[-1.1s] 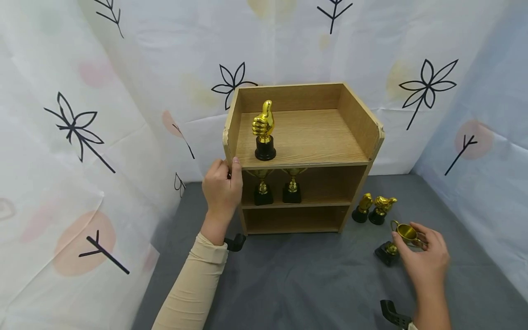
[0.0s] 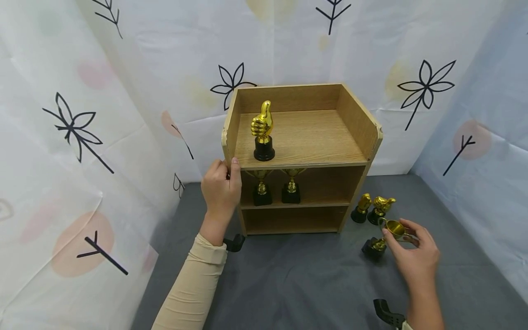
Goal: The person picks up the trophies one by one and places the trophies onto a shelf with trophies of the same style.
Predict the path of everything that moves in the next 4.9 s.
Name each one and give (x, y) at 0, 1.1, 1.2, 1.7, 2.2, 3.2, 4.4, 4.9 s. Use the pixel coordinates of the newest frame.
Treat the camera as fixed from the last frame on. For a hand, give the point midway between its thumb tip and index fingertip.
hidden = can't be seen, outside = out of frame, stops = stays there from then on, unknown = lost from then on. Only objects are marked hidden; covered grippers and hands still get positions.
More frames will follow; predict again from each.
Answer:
gold cup trophy with black base: (385, 238) (375, 231) (375, 231) (373, 228) (371, 226) (363, 223) (349, 216) (341, 212)
right hand: (393, 226) (383, 221) (382, 220) (380, 216) (377, 215) (369, 211) (352, 207) (343, 203)

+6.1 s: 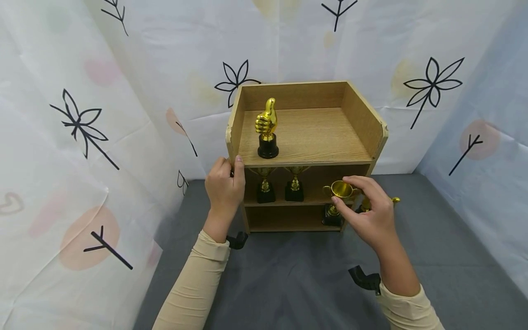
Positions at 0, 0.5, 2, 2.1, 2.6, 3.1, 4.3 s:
gold cup trophy with black base: (337, 202) (336, 199) (335, 191) (335, 191) (334, 190) (335, 189) (334, 185)
right hand: (339, 191) (338, 188) (338, 181) (338, 181) (338, 180) stops

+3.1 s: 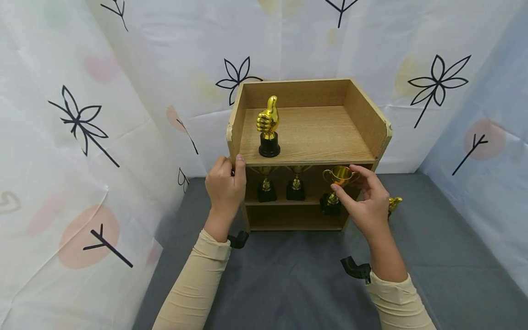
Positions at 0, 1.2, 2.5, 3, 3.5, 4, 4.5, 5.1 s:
right hand: (341, 178) (341, 176) (337, 168) (336, 173) (339, 177) (344, 182) (362, 186) (387, 192)

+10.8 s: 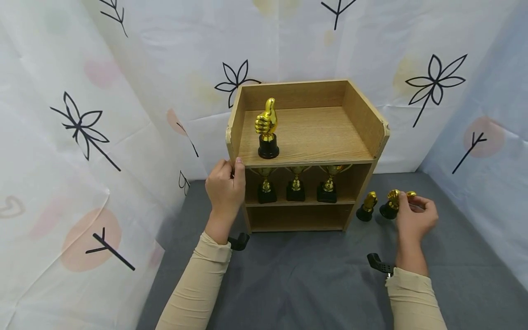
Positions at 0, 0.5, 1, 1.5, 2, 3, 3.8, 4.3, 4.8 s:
gold thumbs-up trophy: (394, 203) (397, 199) (400, 193) (400, 193) stops
right hand: (409, 196) (413, 191) (416, 184) (416, 181) stops

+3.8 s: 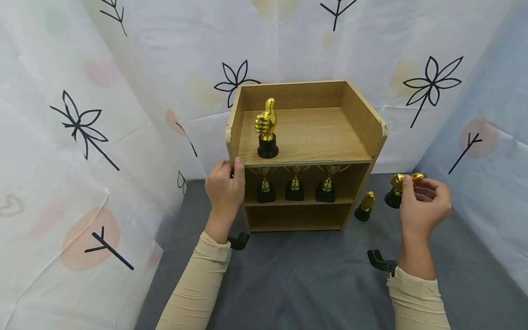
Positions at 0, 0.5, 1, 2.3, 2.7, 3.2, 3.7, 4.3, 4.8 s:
gold thumbs-up trophy: (398, 190) (397, 189) (396, 189) (394, 188) (395, 187) (395, 187) (392, 187) (388, 186) (387, 185)
right hand: (415, 178) (412, 178) (413, 178) (411, 174) (413, 175) (414, 175) (411, 173) (407, 173) (406, 172)

